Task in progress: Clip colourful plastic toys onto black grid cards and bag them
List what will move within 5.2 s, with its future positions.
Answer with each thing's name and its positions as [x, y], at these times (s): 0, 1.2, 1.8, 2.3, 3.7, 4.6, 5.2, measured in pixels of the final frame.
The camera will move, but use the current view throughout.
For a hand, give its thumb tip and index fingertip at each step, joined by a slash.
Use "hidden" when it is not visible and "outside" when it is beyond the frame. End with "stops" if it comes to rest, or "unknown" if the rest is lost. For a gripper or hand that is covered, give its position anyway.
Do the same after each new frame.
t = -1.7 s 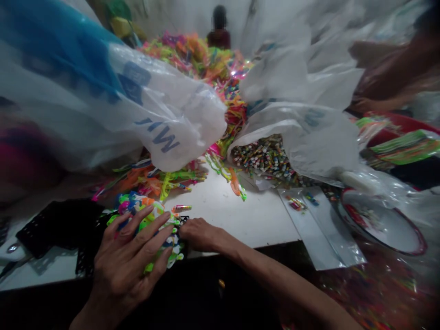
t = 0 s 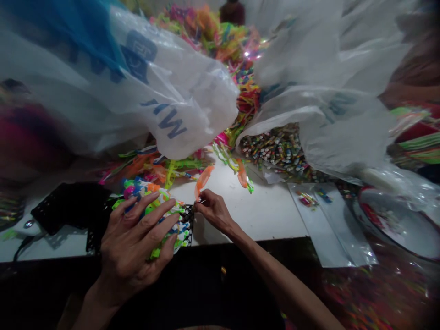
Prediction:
neon yellow plastic toy: [225, 158] [220, 184] [212, 212] [206, 191] hidden hidden hidden
neon yellow plastic toy: hidden [171, 173] [171, 173] [171, 173] [207, 197] [205, 209] hidden
left hand: [169, 230]/[179, 217] [172, 232]/[184, 209] [173, 232]/[186, 207] [172, 231]/[186, 207] [174, 226]/[186, 203] [173, 226]/[187, 202] [174, 226]/[189, 201]
right hand: [197, 205]/[196, 202] [222, 176]/[223, 167] [231, 199]/[226, 200] [194, 213]/[193, 215] [233, 219]/[234, 221] [193, 217]/[189, 221] [190, 219]/[188, 214]

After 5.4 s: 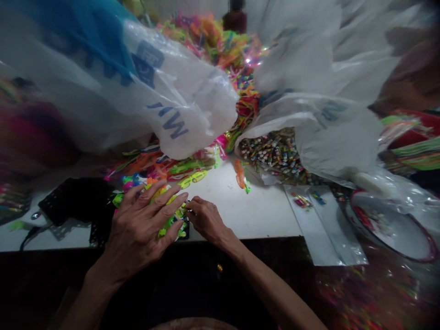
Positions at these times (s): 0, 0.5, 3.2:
black grid card filled with colourful toys: [158, 211] [157, 209] [240, 198]
left hand: [176, 218]/[189, 195] [178, 218]/[189, 196] [216, 254]/[201, 223]
right hand: [189, 212]/[186, 214] [183, 207]/[188, 211] [247, 237]/[247, 228]

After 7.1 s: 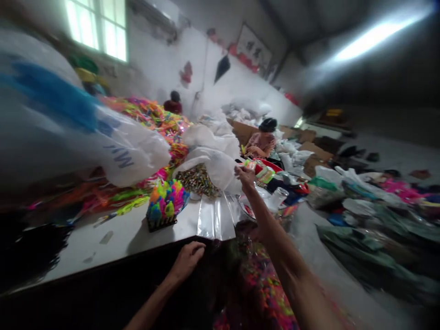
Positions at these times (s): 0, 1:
clear plastic bag: [216, 218] [187, 281]
left hand: [205, 244]/[206, 247] [193, 230]/[191, 239]
right hand: [235, 167]/[233, 171] [211, 227]/[212, 230]

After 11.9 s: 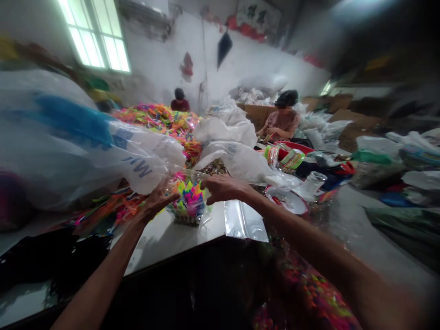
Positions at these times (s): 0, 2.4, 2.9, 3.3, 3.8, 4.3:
left hand: [179, 189]/[175, 178] [226, 248]/[220, 250] [213, 248]/[217, 248] [154, 228]/[159, 222] [105, 265]/[95, 242] [88, 274]/[97, 248]
right hand: [208, 199]/[202, 191] [267, 244]/[267, 245] unknown

